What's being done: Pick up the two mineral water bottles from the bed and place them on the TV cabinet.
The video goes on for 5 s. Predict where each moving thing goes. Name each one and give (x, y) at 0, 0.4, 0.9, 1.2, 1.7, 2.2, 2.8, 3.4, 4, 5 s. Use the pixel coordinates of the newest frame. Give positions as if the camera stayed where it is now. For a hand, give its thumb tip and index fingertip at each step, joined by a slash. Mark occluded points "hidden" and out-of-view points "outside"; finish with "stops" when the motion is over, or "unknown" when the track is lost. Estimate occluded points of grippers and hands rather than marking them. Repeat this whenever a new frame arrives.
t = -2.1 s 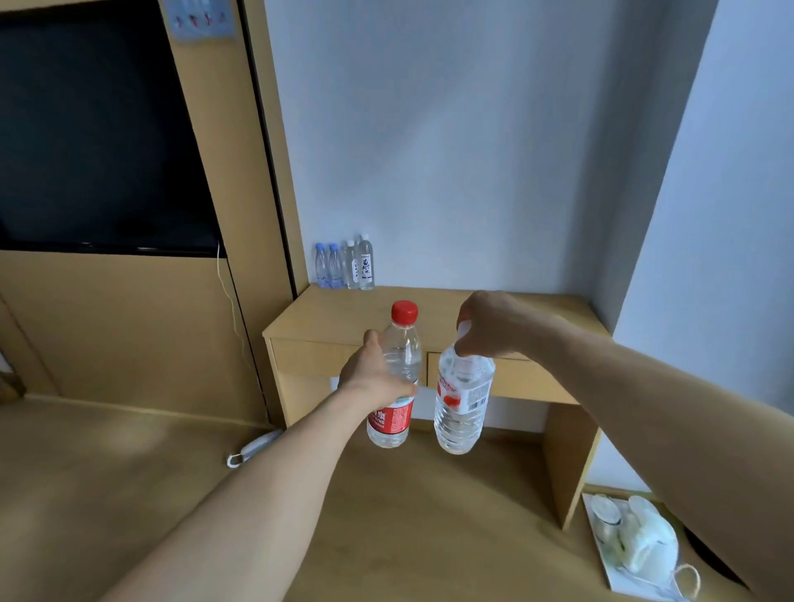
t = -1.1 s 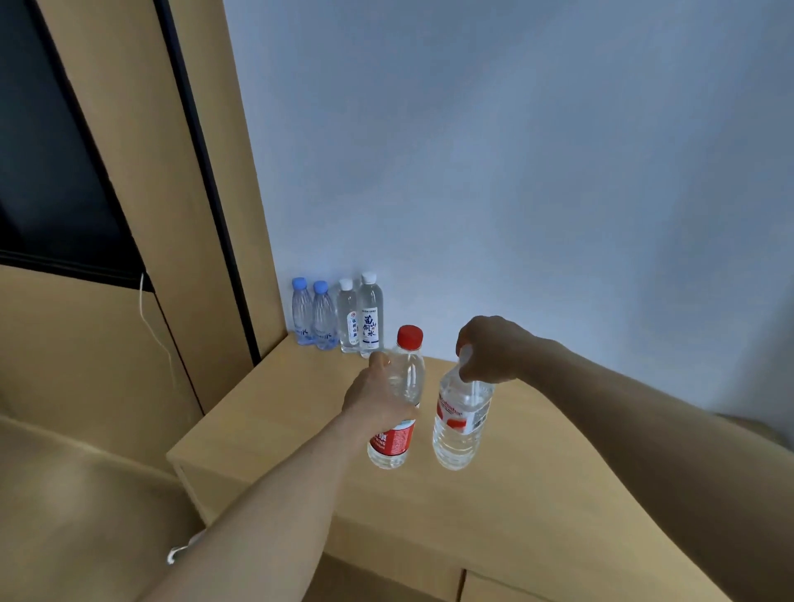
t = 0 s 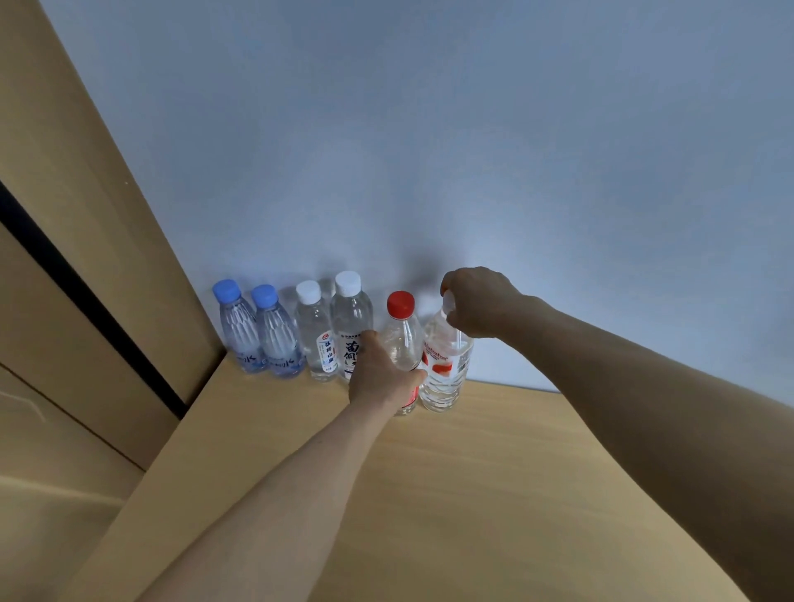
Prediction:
white-capped Wahaha bottle with red and white label: (445, 355) (444, 357) (433, 346) (433, 349) (453, 375) (453, 375) hidden hidden hidden hidden
left hand: (423, 370)/(383, 340) (415, 337)/(426, 286) (400, 310)/(404, 279) (404, 313)/(404, 278) (376, 332)/(375, 293) outside unknown
right hand: (458, 307)/(449, 296) (454, 309)/(446, 294) (444, 302)/(428, 280) (443, 310)/(428, 279) (438, 346)/(426, 324) outside/(357, 588) unknown

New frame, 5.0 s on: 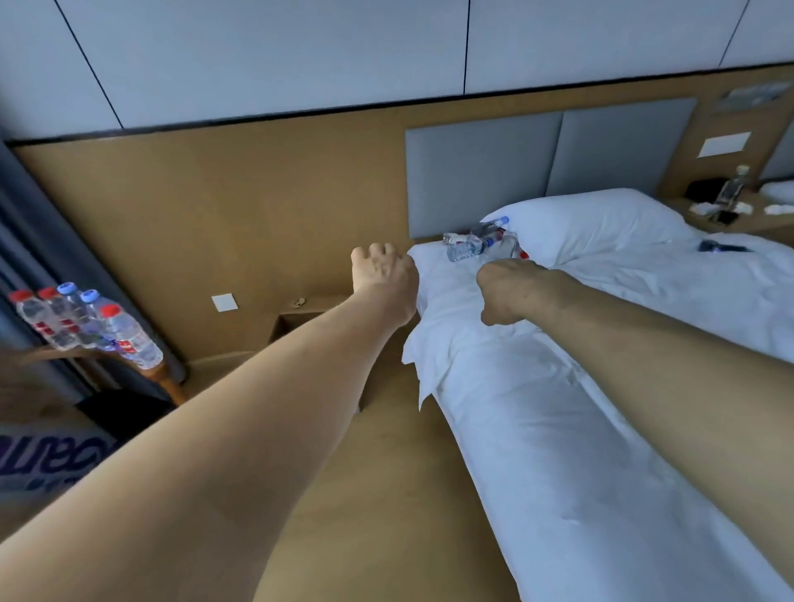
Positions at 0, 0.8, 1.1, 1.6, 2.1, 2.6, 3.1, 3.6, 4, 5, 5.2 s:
slim clear bottle with white cap: hidden hidden (493, 253) (493, 253) (493, 253) (493, 253) (493, 253) (492, 258) (488, 265) (544, 217) (558, 218)
large clear bottle with dark blue cap: hidden (503, 251) (503, 251) (503, 251) (503, 251) (503, 251) (503, 251) (506, 250) (503, 258) (544, 215) (559, 217)
left hand: (391, 289)/(397, 261) (450, 194)/(453, 182) (461, 185)/(466, 174) (461, 181)/(467, 174) (474, 206)/(479, 199) (480, 235)/(481, 229) (495, 251)/(488, 251) (499, 257)/(488, 258) (493, 266)/(484, 267) (538, 218)/(549, 220) (550, 219)/(565, 223)
right hand: (497, 305)/(499, 302) (500, 201)/(503, 194) (503, 192)/(505, 187) (502, 188)/(502, 180) (517, 206)/(517, 197) (510, 235)/(513, 233) (500, 256)/(510, 255) (497, 263)/(510, 265) (492, 262)/(508, 273) (552, 209)/(560, 209) (568, 210)/(579, 211)

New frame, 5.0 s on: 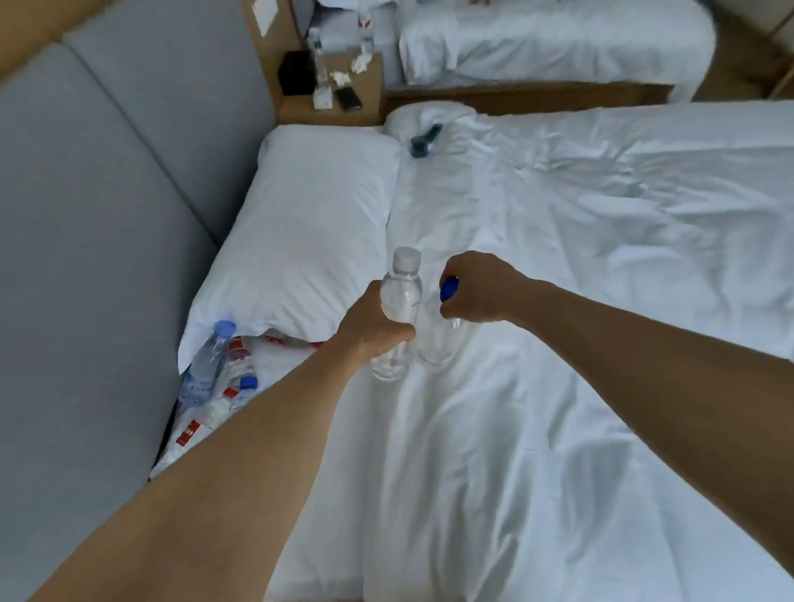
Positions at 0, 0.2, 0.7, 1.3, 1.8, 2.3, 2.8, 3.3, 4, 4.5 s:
slim clear bottle with white cap: (397, 314) (475, 313) outside outside hidden hidden hidden hidden hidden hidden
large clear bottle with dark blue cap: (440, 328) (549, 335) outside hidden hidden hidden hidden hidden hidden hidden
left hand: (415, 334)/(400, 307) (500, 341)/(479, 304) outside outside unknown
right hand: (445, 307)/(442, 289) (558, 309)/(554, 288) outside unknown

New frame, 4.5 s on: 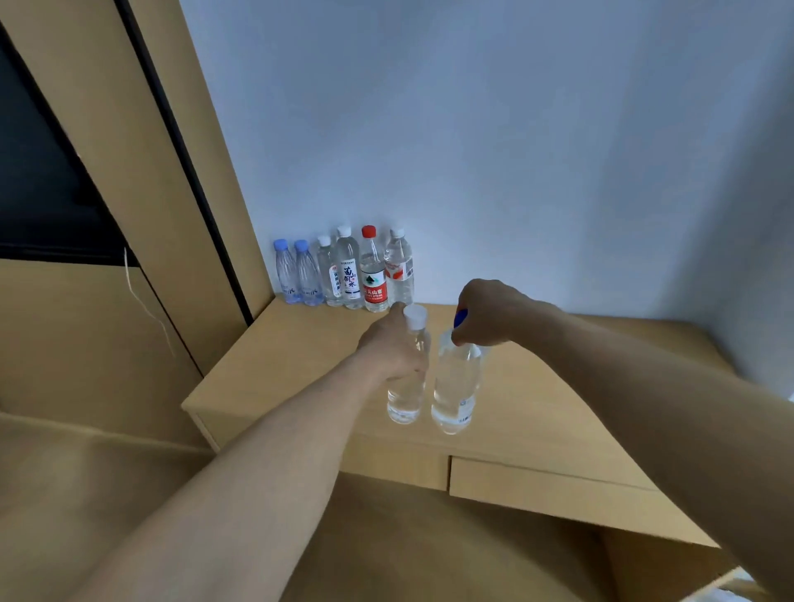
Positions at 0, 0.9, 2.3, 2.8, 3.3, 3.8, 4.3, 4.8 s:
slim clear bottle with white cap: (408, 365) (390, 281) (385, 263) (385, 263) hidden hidden hidden hidden
large clear bottle with dark blue cap: (457, 376) (428, 270) (424, 253) (424, 253) hidden hidden hidden hidden
left hand: (427, 357)/(413, 313) (400, 281)/(393, 274) (372, 262)/(360, 257) (277, 328)/(259, 322) (56, 579)/outside unknown
right hand: (458, 336)/(462, 323) (423, 252)/(428, 246) (408, 236)/(411, 229) (323, 294)/(322, 292) (143, 497)/(132, 481) unknown

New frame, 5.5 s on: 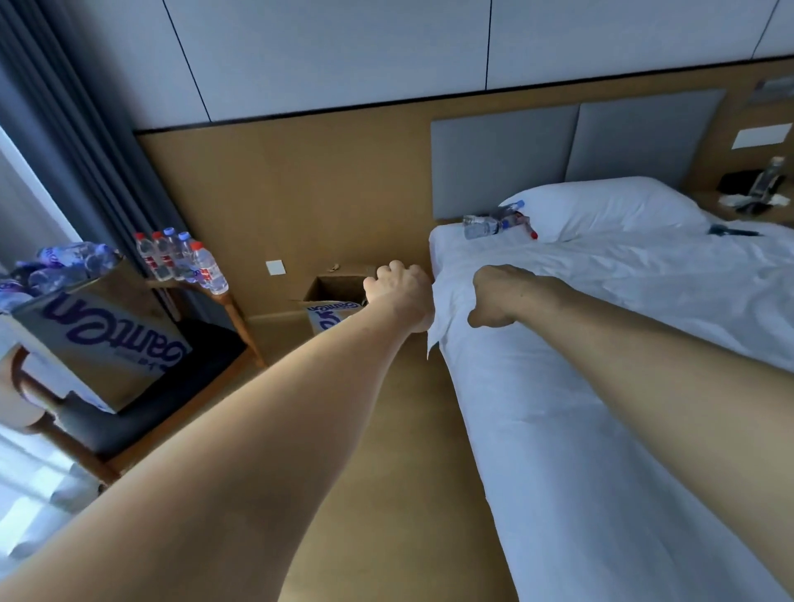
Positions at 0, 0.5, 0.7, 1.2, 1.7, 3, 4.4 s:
small red-capped bottle with red label: hidden hidden (475, 218) (475, 218) (475, 218) (485, 221) (515, 210)
blue-capped ribbed bottle with white label: (484, 227) (484, 227) (484, 227) (484, 227) (484, 227) (484, 229) (522, 211)
left hand: (414, 307)/(408, 275) (406, 237)/(402, 217) (399, 219)/(397, 202) (414, 188)/(418, 177) (451, 178)/(453, 170) (480, 219)/(484, 216) (511, 208)/(520, 203)
right hand: (477, 312)/(482, 306) (450, 238)/(453, 236) (436, 219)/(439, 217) (441, 186)/(445, 181) (478, 173)/(481, 164) (486, 219)/(496, 223) (518, 204)/(537, 202)

